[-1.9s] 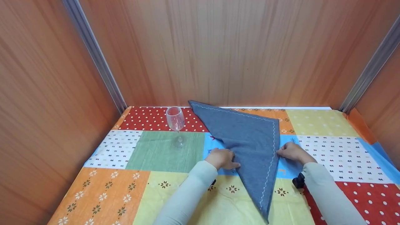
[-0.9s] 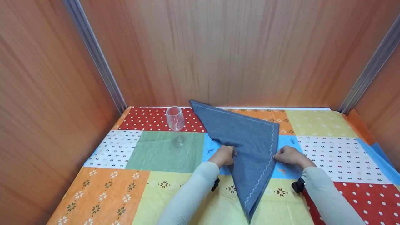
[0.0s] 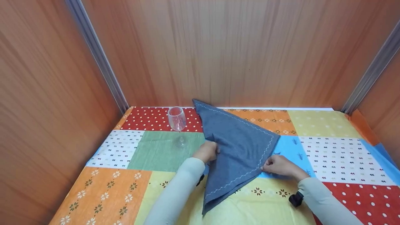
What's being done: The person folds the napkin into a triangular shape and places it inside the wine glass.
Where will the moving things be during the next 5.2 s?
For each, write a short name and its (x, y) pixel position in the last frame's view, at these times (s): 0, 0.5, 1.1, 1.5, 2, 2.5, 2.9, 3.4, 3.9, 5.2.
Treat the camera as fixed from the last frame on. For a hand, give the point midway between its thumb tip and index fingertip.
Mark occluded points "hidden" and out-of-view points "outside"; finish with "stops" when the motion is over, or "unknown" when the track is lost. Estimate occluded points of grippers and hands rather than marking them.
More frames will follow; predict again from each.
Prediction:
gray-blue cloth napkin: (234, 146) (234, 146) (233, 146) (233, 149) (233, 150) (234, 150) (234, 150) (235, 150) (240, 151) (247, 154)
left hand: (213, 156) (214, 155) (210, 155) (210, 155) (204, 155) (205, 155) stops
right hand: (263, 169) (269, 145) (272, 145) (274, 152) (274, 163) (274, 150) (270, 145) (271, 149) (281, 159) (281, 158)

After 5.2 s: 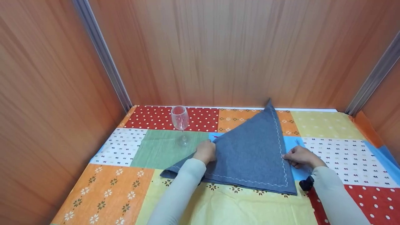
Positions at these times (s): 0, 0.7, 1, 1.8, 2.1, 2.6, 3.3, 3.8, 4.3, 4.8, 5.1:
gray-blue cloth napkin: (249, 154) (253, 155) (253, 155) (254, 155) (255, 155) (258, 150) (259, 146) stops
left hand: (210, 154) (214, 146) (217, 148) (219, 174) (218, 167) (222, 155) (221, 146) (221, 151) (217, 150) (231, 166) (239, 175)
right hand: (283, 159) (287, 166) (285, 158) (287, 155) (289, 156) (292, 156) (292, 155) (292, 156) (289, 159) stops

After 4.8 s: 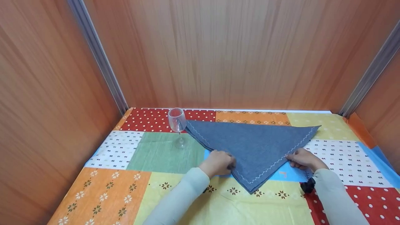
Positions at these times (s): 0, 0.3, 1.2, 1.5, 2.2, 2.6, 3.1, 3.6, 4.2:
left hand: (229, 168) (236, 177) (237, 180) (239, 182) (239, 181) (238, 182) (244, 186) (246, 183) (245, 189)
right hand: (286, 160) (286, 160) (271, 173) (255, 183) (252, 189) (250, 187) (251, 186) (249, 183) (249, 183)

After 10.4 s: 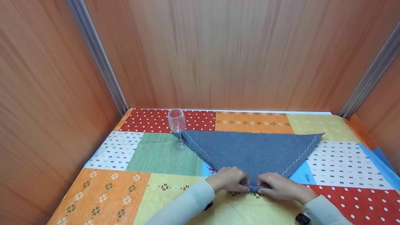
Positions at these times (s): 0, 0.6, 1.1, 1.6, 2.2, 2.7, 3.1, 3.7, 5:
left hand: (246, 188) (244, 183) (245, 184) (243, 187) (243, 187) (242, 179) (239, 174) (238, 174) (241, 184)
right hand: (255, 191) (255, 183) (255, 183) (256, 183) (260, 188) (260, 180) (260, 175) (261, 175) (262, 183)

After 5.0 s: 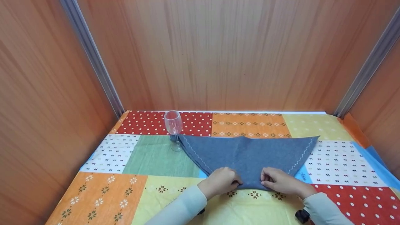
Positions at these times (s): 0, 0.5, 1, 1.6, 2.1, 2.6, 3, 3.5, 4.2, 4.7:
gray-blue cloth napkin: (246, 160) (246, 160) (247, 159) (247, 158) (247, 157) (247, 158) (247, 162) (249, 168) stops
left hand: (238, 185) (238, 186) (238, 184) (234, 174) (233, 173) (233, 174) (233, 179) (234, 186) (234, 187) (235, 192)
right hand: (259, 183) (258, 187) (259, 184) (260, 176) (260, 174) (260, 175) (262, 179) (263, 186) (263, 186) (265, 192)

